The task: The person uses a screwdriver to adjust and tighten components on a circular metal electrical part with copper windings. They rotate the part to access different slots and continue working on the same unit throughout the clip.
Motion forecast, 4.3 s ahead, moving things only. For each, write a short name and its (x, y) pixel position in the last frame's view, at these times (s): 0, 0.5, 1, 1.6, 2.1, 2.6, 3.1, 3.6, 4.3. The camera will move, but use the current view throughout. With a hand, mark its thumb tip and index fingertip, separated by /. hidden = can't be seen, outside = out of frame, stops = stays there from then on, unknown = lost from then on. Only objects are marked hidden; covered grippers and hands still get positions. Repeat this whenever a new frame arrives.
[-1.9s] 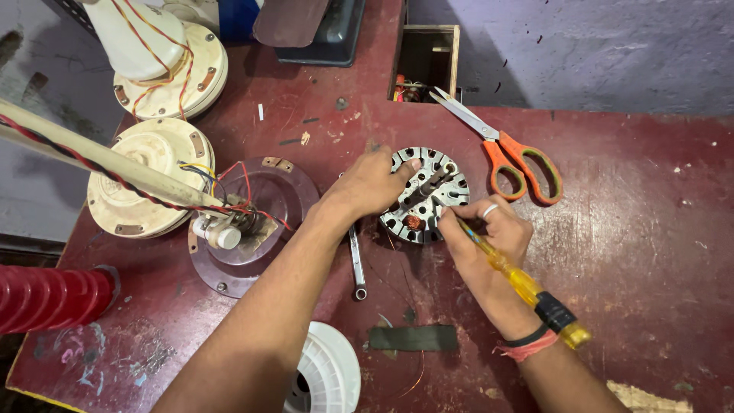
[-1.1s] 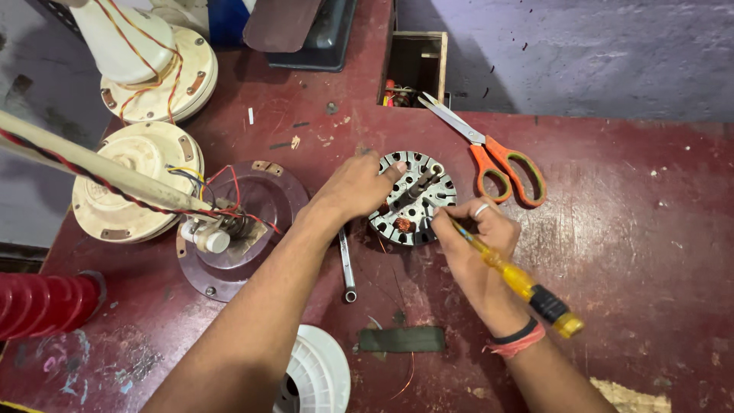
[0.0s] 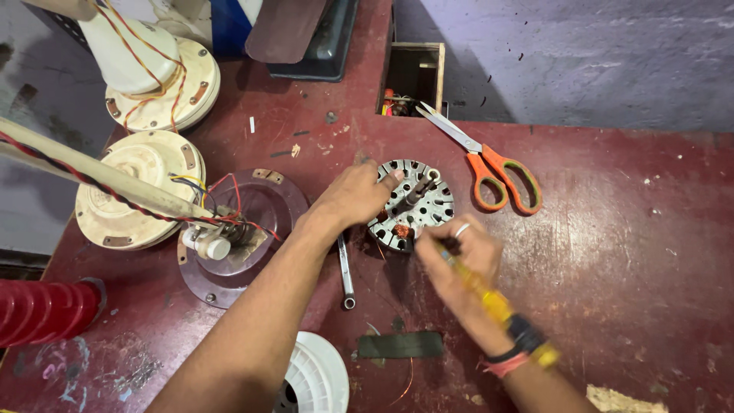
yellow screwdriver with black tape: (495, 304) (488, 307) (483, 302) (501, 295) (501, 292) (501, 290) (497, 297) (502, 296) (504, 298)
left hand: (398, 172)/(373, 181) (398, 172)/(373, 179) (400, 172)/(373, 176) (398, 172)/(371, 180) (399, 172)/(372, 182) (397, 172)/(371, 181) (398, 173)/(374, 174) (400, 174)/(379, 171) (403, 176)/(400, 152)

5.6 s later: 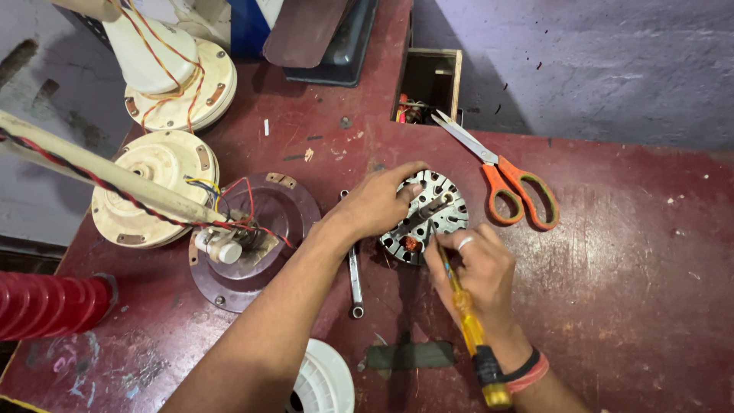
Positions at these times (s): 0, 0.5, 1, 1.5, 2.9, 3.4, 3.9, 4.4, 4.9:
yellow screwdriver with black tape: (469, 322) (464, 333) (458, 340) (456, 340) (451, 345) (459, 336) (478, 336) (475, 321) (473, 317)

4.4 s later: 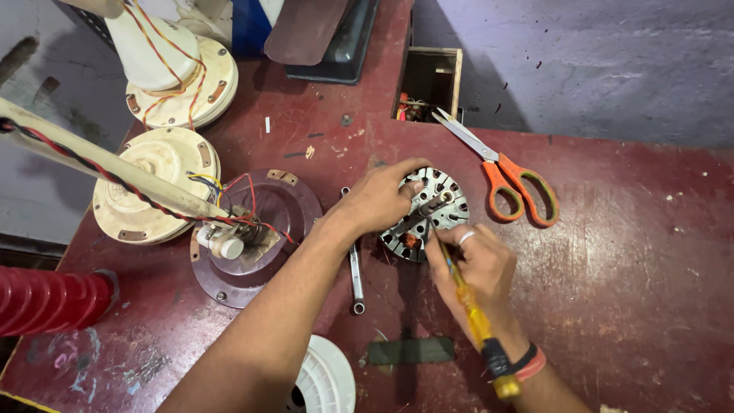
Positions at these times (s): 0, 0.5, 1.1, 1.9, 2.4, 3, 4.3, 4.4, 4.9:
yellow screwdriver with black tape: (476, 318) (474, 314) (468, 316) (455, 336) (457, 340) (469, 335) (473, 318) (463, 331) (471, 329)
left hand: (422, 185)/(427, 162) (421, 183)/(428, 161) (420, 185)/(427, 163) (421, 186)/(429, 163) (422, 186)/(428, 162) (420, 184)/(425, 163) (427, 188)/(402, 169) stops

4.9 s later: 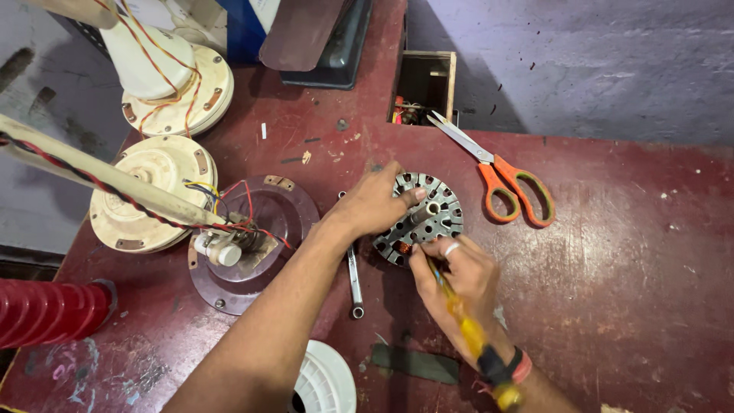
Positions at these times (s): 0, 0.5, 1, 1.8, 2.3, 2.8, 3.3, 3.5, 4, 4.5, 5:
yellow screwdriver with black tape: (470, 330) (476, 328) (484, 322) (465, 331) (475, 312) (480, 334) (472, 313) (467, 327) (462, 340) (465, 319) (474, 323)

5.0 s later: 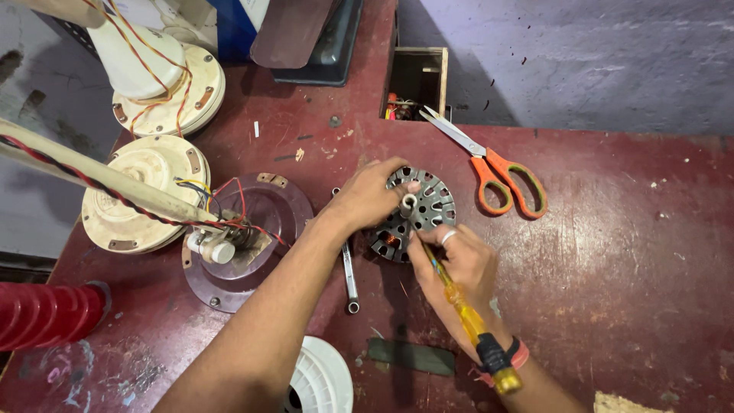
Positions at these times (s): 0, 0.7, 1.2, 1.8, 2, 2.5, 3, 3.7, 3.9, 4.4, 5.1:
yellow screwdriver with black tape: (469, 317) (458, 319) (453, 320) (473, 319) (474, 307) (488, 305) (508, 314) (471, 305) (468, 321) (459, 309) (458, 322)
left hand: (413, 189)/(401, 171) (416, 189)/(410, 165) (418, 190)/(410, 166) (411, 176)/(405, 165) (411, 177)/(404, 166) (408, 178)/(392, 165) (412, 175)/(399, 159) (407, 183)/(408, 161) (411, 185)/(413, 162) stops
right hand: (413, 241)/(422, 242) (412, 237)/(422, 239) (412, 240)/(420, 239) (422, 234)/(432, 235) (425, 230)/(432, 231) (425, 229)/(431, 229) (437, 230)/(443, 230) (418, 229)/(423, 223) stops

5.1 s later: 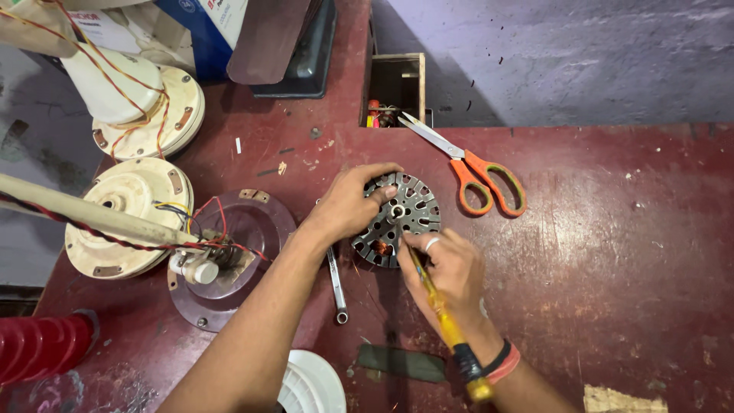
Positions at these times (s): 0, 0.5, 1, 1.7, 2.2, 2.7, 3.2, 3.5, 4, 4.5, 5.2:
round slotted metal stator with copper windings: (396, 220) (396, 220) (398, 220) (401, 205) (408, 192) (401, 185) (402, 185) (402, 183) (403, 181) (402, 197) (413, 198)
yellow screwdriver with black tape: (448, 324) (460, 310) (465, 310) (535, 292) (519, 242) (474, 247) (447, 223) (440, 224) (436, 230) (449, 262) hidden
left hand: (397, 190)/(399, 167) (398, 190)/(401, 168) (399, 192)/(401, 168) (387, 176)/(377, 160) (389, 178)/(387, 157) (381, 199)/(376, 164) (395, 220)/(410, 185) (397, 220)/(411, 176) (398, 189)/(389, 141) (386, 169)/(387, 152) (416, 180)/(407, 155)
right hand: (404, 236)/(410, 229) (406, 232)/(412, 227) (410, 235)/(415, 229) (482, 211)/(476, 210) (522, 273)/(532, 263) (449, 238)/(464, 223) (433, 225)/(437, 217) (428, 239)/(431, 235) (440, 239)/(434, 237) (434, 222)/(424, 232) (435, 226)/(419, 241)

